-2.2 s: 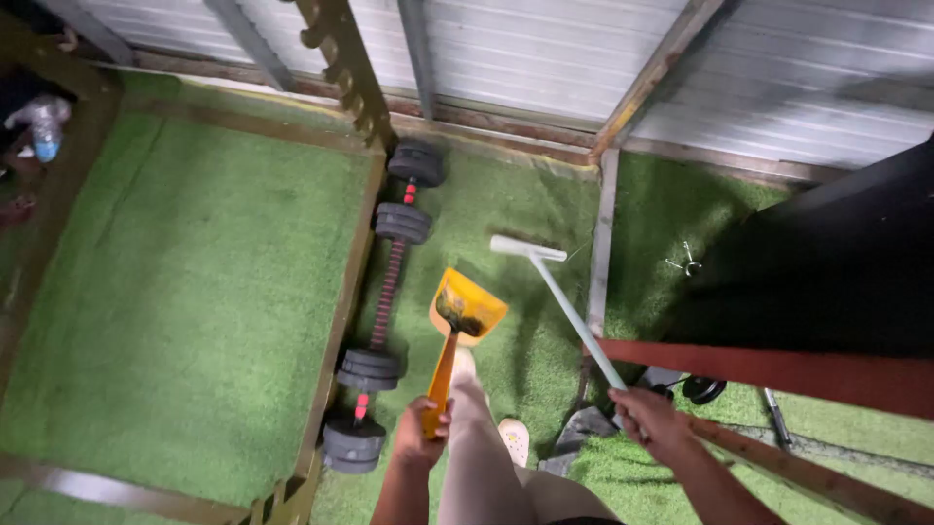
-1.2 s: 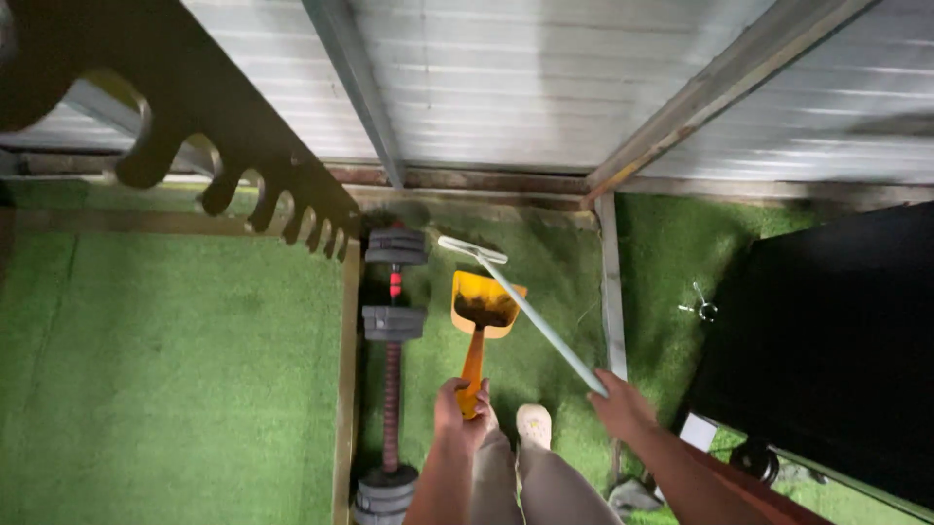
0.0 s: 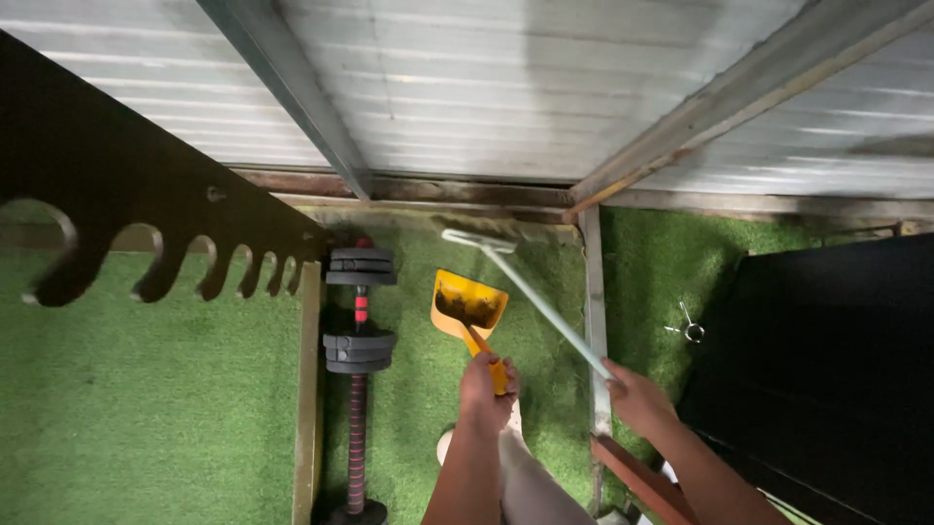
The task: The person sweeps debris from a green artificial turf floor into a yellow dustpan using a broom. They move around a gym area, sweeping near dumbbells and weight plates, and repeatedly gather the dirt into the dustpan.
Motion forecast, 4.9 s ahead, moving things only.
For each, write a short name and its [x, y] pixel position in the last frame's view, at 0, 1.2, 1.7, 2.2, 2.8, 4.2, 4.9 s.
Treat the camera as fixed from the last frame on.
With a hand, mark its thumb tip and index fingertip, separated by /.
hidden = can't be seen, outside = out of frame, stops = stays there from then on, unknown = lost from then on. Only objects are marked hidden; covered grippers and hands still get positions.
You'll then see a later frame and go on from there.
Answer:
yellow long-handled dustpan: [468, 308] [467, 317] [433, 363] [429, 362] [420, 363] [425, 346] [438, 349]
broom with white head and pale blue handle: [531, 295] [538, 289] [487, 344] [485, 278] [484, 279] [388, 235] [447, 230]
left hand: [493, 358]/[495, 357] [484, 381]/[491, 381] [462, 430]/[469, 427] [474, 419]/[472, 417] [469, 420]/[472, 413] [478, 397]/[476, 396] [484, 382]/[486, 386]
right hand: [609, 382]/[604, 358] [620, 367]/[617, 344] [569, 399]/[561, 373] [526, 333]/[529, 331] [546, 330]/[547, 326] [484, 269]/[478, 259] [517, 265]/[515, 265]

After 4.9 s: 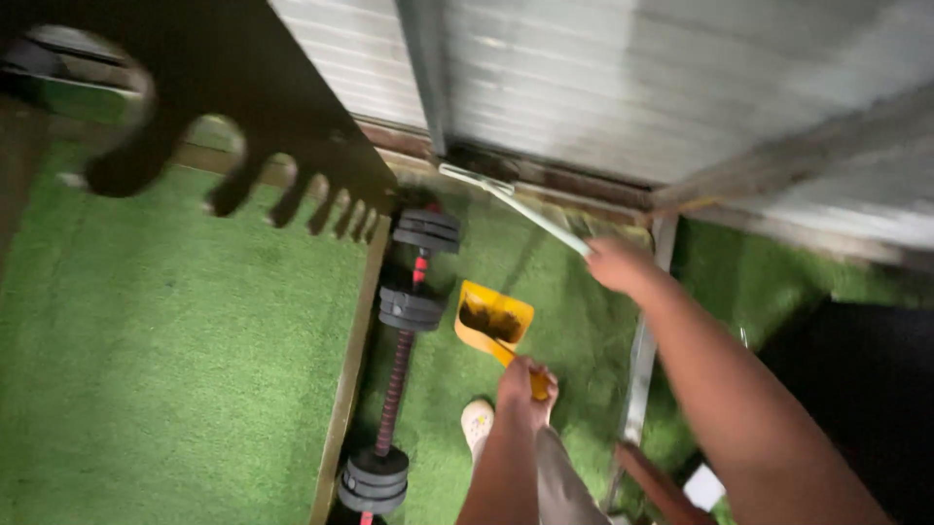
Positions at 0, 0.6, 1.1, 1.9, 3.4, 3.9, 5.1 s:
yellow long-handled dustpan: [493, 321] [497, 326] [492, 324] [489, 321] [441, 415] [444, 425] [436, 490]
broom with white head and pale blue handle: [525, 210] [541, 227] [569, 243] [520, 276] [549, 286] [561, 376] [584, 399]
left hand: [531, 361]/[531, 366] [532, 373]/[530, 372] [532, 376]/[529, 375] [521, 378]/[518, 370] [485, 492]/[487, 488] [479, 499]/[486, 491] outside
right hand: [587, 258]/[584, 257] [582, 279]/[585, 280] [621, 285]/[623, 286] [561, 343]/[561, 329] [583, 350]/[589, 344] [673, 425]/[657, 399] [632, 468]/[633, 454]

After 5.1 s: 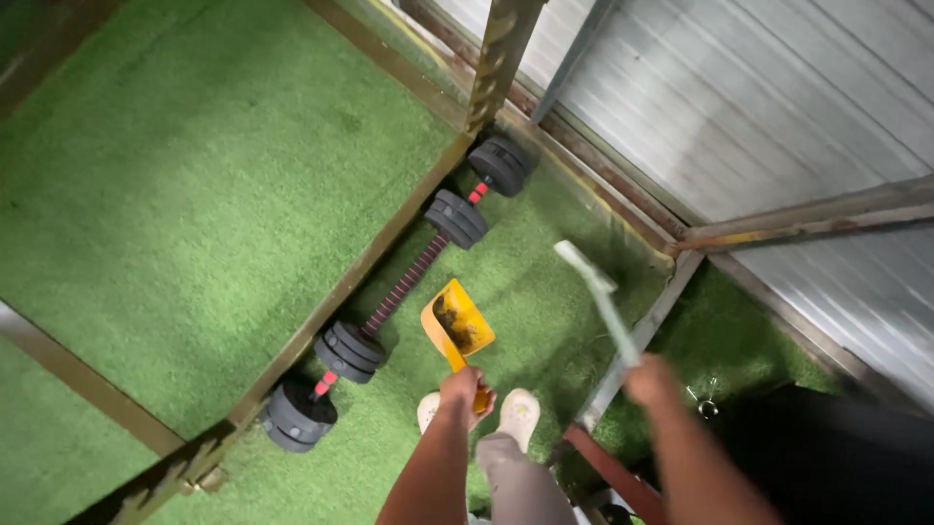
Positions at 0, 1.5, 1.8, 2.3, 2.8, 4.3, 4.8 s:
yellow long-handled dustpan: [457, 322] [388, 392] [388, 391] [388, 385] [395, 377] [405, 380] [407, 374]
broom with white head and pale blue handle: [607, 309] [576, 300] [485, 359] [527, 324] [559, 338] [547, 351] [546, 331]
left hand: [480, 374]/[480, 379] [402, 441]/[410, 445] [401, 442]/[401, 442] [416, 427]/[417, 426] [423, 416]/[423, 416] [416, 431]/[414, 432] [425, 427]/[423, 427]
right hand: [626, 376]/[629, 369] [638, 339]/[640, 329] [552, 406]/[549, 389] [585, 373]/[586, 362] [673, 398]/[671, 395] [611, 433]/[616, 420] [616, 414]/[619, 398]

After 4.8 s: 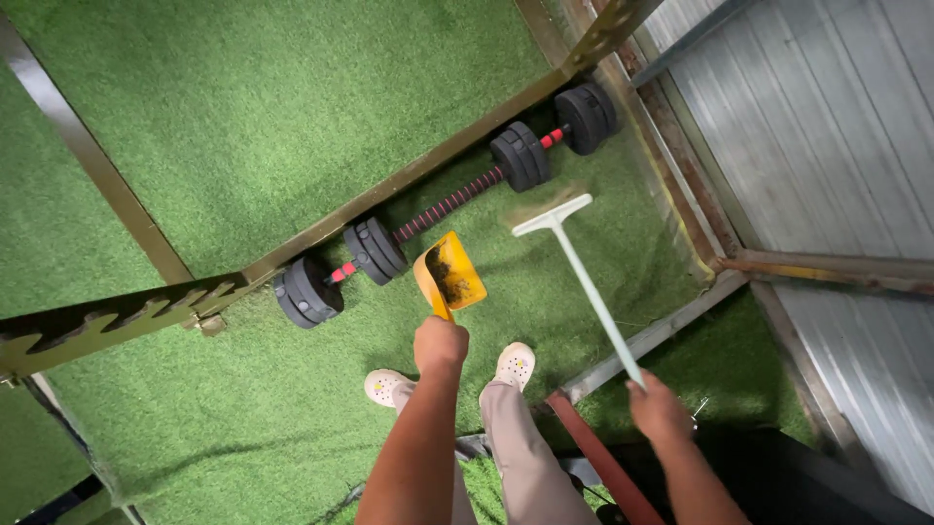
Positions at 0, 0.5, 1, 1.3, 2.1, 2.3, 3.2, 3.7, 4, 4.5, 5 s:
yellow long-handled dustpan: [448, 274] [453, 274] [452, 276] [453, 276] [450, 277] [453, 277] [468, 289] [414, 331] [388, 394] outside outside
broom with white head and pale blue handle: [588, 286] [629, 260] [608, 306] [663, 281] [637, 248] [598, 240] [545, 291] [544, 382] [547, 357] [411, 391] outside
left hand: [450, 329]/[446, 330] [451, 329]/[447, 330] [442, 331]/[439, 333] [446, 332]/[441, 333] [444, 333]/[439, 335] [449, 333]/[445, 333] [443, 339]/[437, 342] [348, 435]/[358, 413] outside/[331, 490] outside outside
right hand: [631, 384]/[638, 372] [649, 334]/[646, 340] [689, 401]/[687, 394] [729, 349]/[739, 332] [696, 308]/[701, 294] [629, 282]/[633, 284] [568, 343]/[569, 347] [609, 481]/[622, 456] [641, 416]/[650, 392] [490, 376]/[487, 338] [219, 511]/[207, 466]

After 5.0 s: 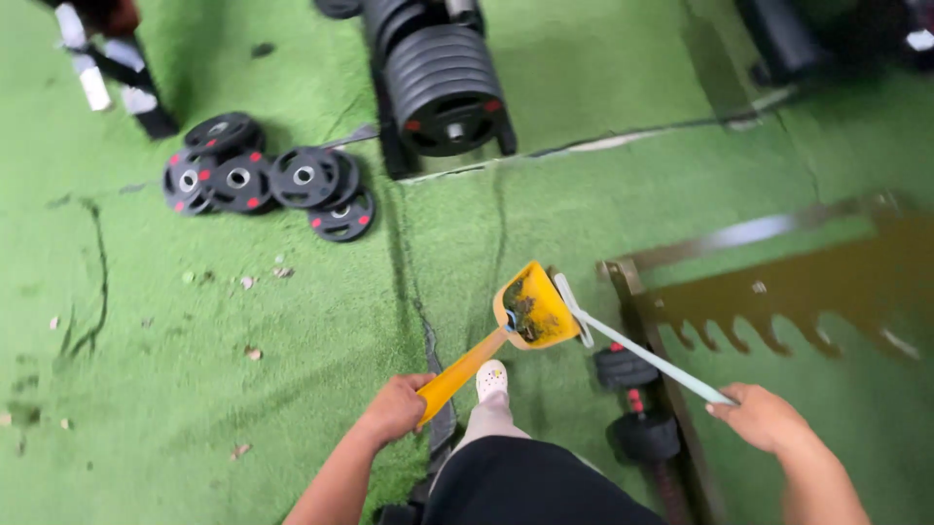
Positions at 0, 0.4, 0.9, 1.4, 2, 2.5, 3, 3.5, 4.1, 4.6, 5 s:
yellow long-handled dustpan: [531, 311] [444, 275] [336, 264] [296, 282] [250, 290] [218, 273] [203, 264] [200, 261] [202, 259] [209, 260] [210, 259]
broom with white head and pale blue handle: [638, 350] [547, 264] [423, 193] [361, 176] [271, 208] [200, 172] [211, 177] [200, 209] [222, 216] [241, 199] [202, 161]
left hand: [419, 402]/[437, 376] [394, 421]/[399, 392] [383, 379]/[368, 363] [348, 338]/[339, 328] [287, 303]/[290, 306] [251, 273]/[257, 278] [230, 266]/[237, 273] [224, 264]/[233, 270] [226, 260]/[235, 266] [230, 265]/[240, 273] [236, 267]/[244, 275]
right hand: [710, 410]/[723, 396] [615, 291]/[622, 272] [497, 185]/[498, 173] [433, 155]/[430, 146] [340, 171]/[334, 164] [251, 136]/[248, 134] [249, 113]/[244, 113] [236, 154]/[234, 157] [266, 159]/[261, 162] [285, 153]/[278, 152] [254, 117]/[250, 116]

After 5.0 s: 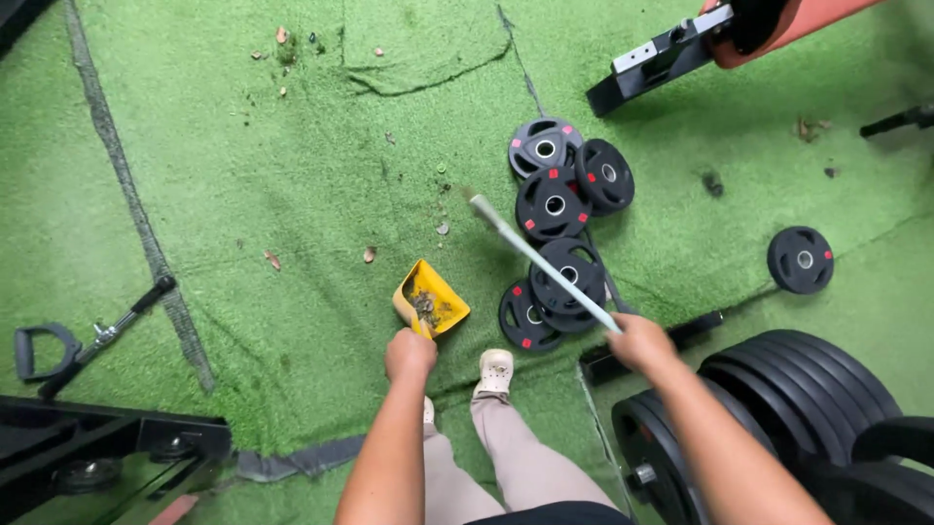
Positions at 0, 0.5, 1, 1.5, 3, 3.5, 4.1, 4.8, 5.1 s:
yellow long-handled dustpan: [429, 300] [426, 303] [423, 306] [427, 299] [403, 212] [397, 208] [398, 213] [392, 150] [387, 135]
broom with white head and pale blue handle: [544, 265] [530, 288] [496, 323] [490, 320] [465, 180] [460, 192] [465, 182] [480, 29] [446, 111]
left hand: [422, 341]/[416, 341] [421, 344]/[415, 344] [424, 343]/[419, 341] [416, 348]/[410, 345] [428, 248]/[428, 252] [427, 245]/[427, 251] [395, 266]/[396, 261] [409, 180]/[410, 185] [410, 165]/[409, 171]
right hand: [606, 335]/[608, 316] [614, 354]/[616, 335] [587, 385]/[586, 364] [550, 384]/[553, 366] [542, 240]/[543, 223] [532, 251]/[537, 235] [542, 246]/[550, 233] [535, 76]/[544, 63] [533, 108]/[529, 99]

